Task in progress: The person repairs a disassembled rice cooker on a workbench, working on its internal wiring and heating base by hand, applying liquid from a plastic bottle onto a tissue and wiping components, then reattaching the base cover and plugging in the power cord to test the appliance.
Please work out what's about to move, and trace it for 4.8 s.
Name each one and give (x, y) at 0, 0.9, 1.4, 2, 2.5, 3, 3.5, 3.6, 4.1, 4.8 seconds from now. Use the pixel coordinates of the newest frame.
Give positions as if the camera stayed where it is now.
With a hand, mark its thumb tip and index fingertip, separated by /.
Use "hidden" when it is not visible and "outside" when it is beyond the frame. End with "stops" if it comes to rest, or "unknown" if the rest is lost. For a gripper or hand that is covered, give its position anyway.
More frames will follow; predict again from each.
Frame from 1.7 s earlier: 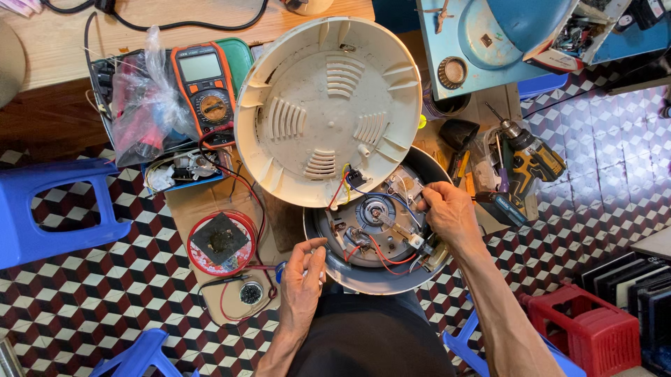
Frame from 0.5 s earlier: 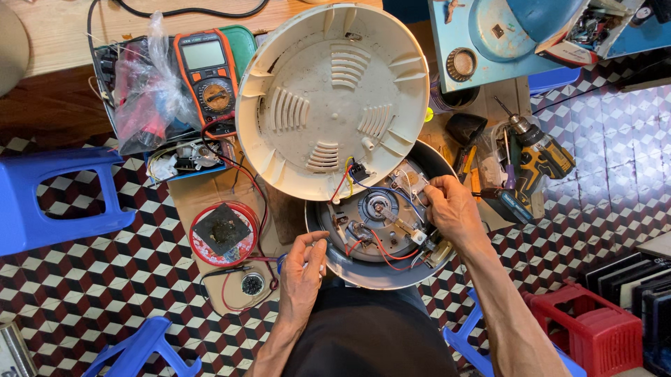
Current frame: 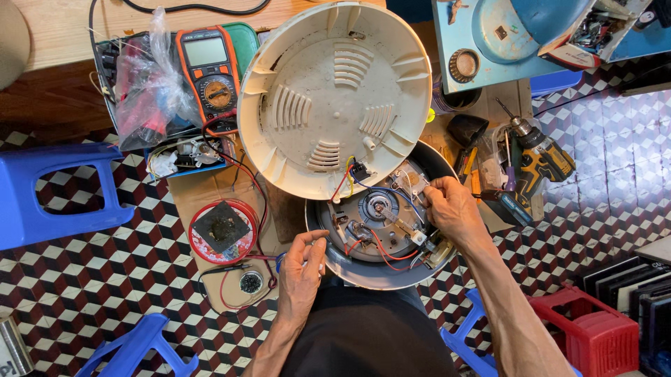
rice cooker body with exposed wiring: (381, 217) (380, 217) (378, 216) (376, 215) (375, 213) (376, 212) (376, 212) (376, 212) (376, 210) (375, 195)
small crumpled white tissue: (321, 269) (320, 269) (318, 269) (316, 267) (315, 265) (315, 265) (314, 264) (315, 263) (329, 250) (352, 231)
left hand: (323, 243)/(329, 236) (320, 241)/(328, 236) (319, 242)/(325, 236) (317, 240)/(323, 234) (316, 239)/(322, 233) (317, 238)/(322, 232) (316, 236)/(321, 230) (316, 236)/(321, 230) (318, 231)/(320, 224) (362, 224)/(369, 210)
right hand: (427, 187)/(426, 195) (421, 190)/(424, 193) (419, 193)/(424, 194) (413, 194)/(419, 187) (417, 188)/(418, 186) (417, 187)/(420, 184) (415, 185)/(420, 184) (416, 187)/(420, 186) (419, 179)/(416, 184) (417, 168)/(418, 172)

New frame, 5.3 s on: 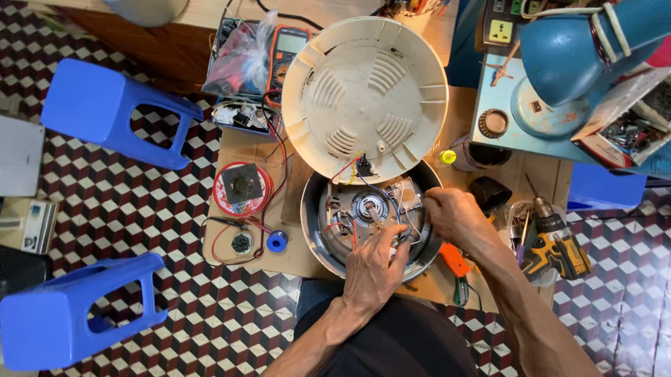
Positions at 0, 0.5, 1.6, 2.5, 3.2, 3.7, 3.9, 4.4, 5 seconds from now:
rice cooker body with exposed wiring: (372, 215) (354, 216) (356, 224) (359, 223) (361, 223) (364, 227) (367, 228) (367, 227) (380, 237)
left hand: (405, 244)/(402, 228) (389, 214)/(389, 198) (386, 233)/(386, 197) (386, 228)/(389, 194) (389, 228)/(391, 195) (393, 236)/(395, 201) (395, 237)/(395, 200) (396, 240)/(398, 199) (399, 252)/(405, 221)
right hand: (426, 200)/(426, 202) (406, 188)/(406, 180) (403, 202)/(406, 187) (405, 203)/(410, 179) (405, 190)/(404, 176) (409, 193)/(410, 181) (408, 193)/(410, 180) (433, 183)/(445, 169) (434, 206)/(426, 215)

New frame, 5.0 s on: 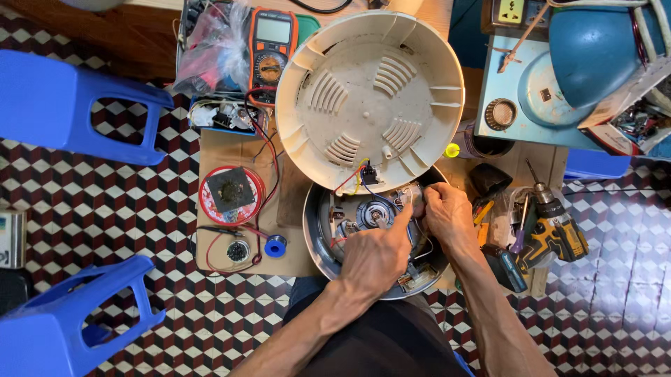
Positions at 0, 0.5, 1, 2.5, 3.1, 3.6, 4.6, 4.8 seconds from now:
rice cooker body with exposed wiring: (377, 224) (392, 237) (393, 238) (388, 243) stops
small crumpled white tissue: hidden (342, 249) (347, 257) (343, 262) stops
left hand: (399, 241)/(403, 208) (359, 228)/(364, 215) (368, 239)/(374, 227) (364, 247)/(368, 238) (366, 246)/(371, 236) (364, 243)/(369, 233) stops
right hand: (430, 189)/(421, 197) (440, 204)/(436, 206) (440, 200)/(432, 204) (436, 204)/(428, 208) (438, 209)/(430, 213) (441, 211)/(434, 213) (435, 209)/(428, 211) (434, 209)/(427, 210)

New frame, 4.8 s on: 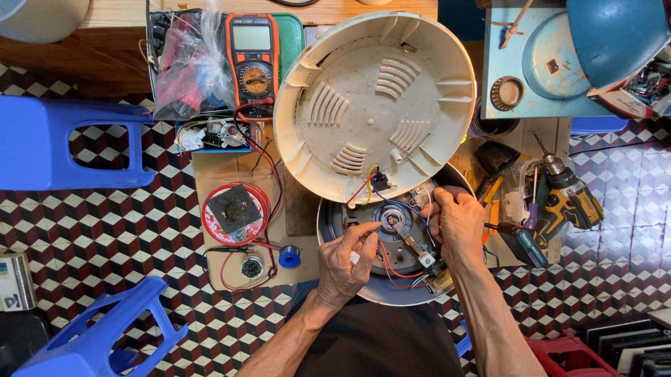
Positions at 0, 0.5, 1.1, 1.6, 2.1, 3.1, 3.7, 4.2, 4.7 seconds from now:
rice cooker body with exposed wiring: (395, 230) (394, 229) (390, 225) (392, 227) (392, 226) (396, 214) (390, 215) (390, 221) (392, 223)
left hand: (374, 236)/(376, 224) (373, 236)/(375, 224) (369, 231)/(371, 218) (369, 232)/(372, 221) (370, 232)/(372, 221) (419, 209)/(402, 183) (421, 209)/(404, 176) (422, 215)/(406, 176) (424, 217)/(408, 179)
right hand: (440, 189)/(433, 191) (437, 188)/(431, 190) (438, 189)/(430, 189) (437, 188)/(430, 189) (434, 189)/(426, 191) (431, 159)/(431, 168) (426, 165)/(424, 169) (427, 170)/(430, 173) (426, 171)/(428, 180)

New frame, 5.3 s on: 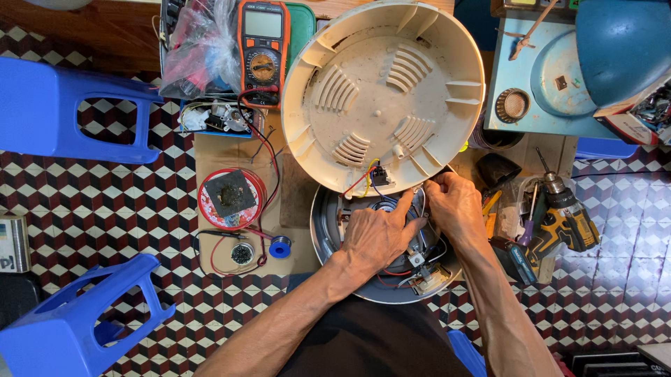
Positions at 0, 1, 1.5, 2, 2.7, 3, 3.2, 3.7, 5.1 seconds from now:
left hand: (422, 225)/(410, 186) (432, 225)/(415, 186) (433, 225)/(420, 189) (436, 224)/(421, 191) (416, 218)/(407, 192) (409, 219)/(401, 189) (406, 219)/(397, 194) (413, 221)/(394, 200) (398, 189)/(402, 188)
right hand: (428, 180)/(431, 187) (434, 179)/(440, 193) (439, 182)/(445, 188) (435, 181)/(441, 193) (423, 179)/(429, 186) (416, 179)/(421, 185) (413, 178)/(420, 184) (413, 176)/(420, 190) (442, 176)/(437, 171)

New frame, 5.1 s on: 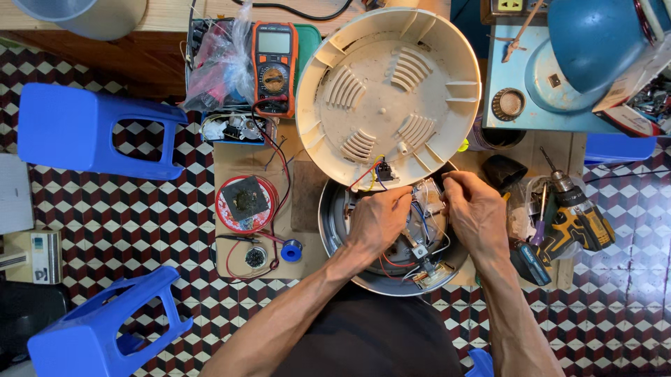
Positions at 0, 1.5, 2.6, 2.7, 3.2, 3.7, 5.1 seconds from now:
rice cooker body with exposed wiring: (393, 223) (362, 199) (374, 211) (382, 214) (415, 223) (420, 230) (421, 237)
cream plastic vented base cover: (388, 99) (388, 99) (388, 99) (388, 99) (400, 97) (403, 101) (404, 106)
left hand: (407, 195)/(410, 194) (361, 247)/(370, 250) (314, 203)/(302, 191) (327, 192)/(308, 176) (359, 198)/(335, 178) (362, 204)/(345, 185) (361, 211)/(347, 192)
right hand: (450, 181)/(445, 177) (380, 277)/(379, 253) (432, 192)/(433, 182) (425, 198)/(429, 188) (453, 207)/(465, 200) (452, 213)/(470, 202) (453, 220)/(470, 203)

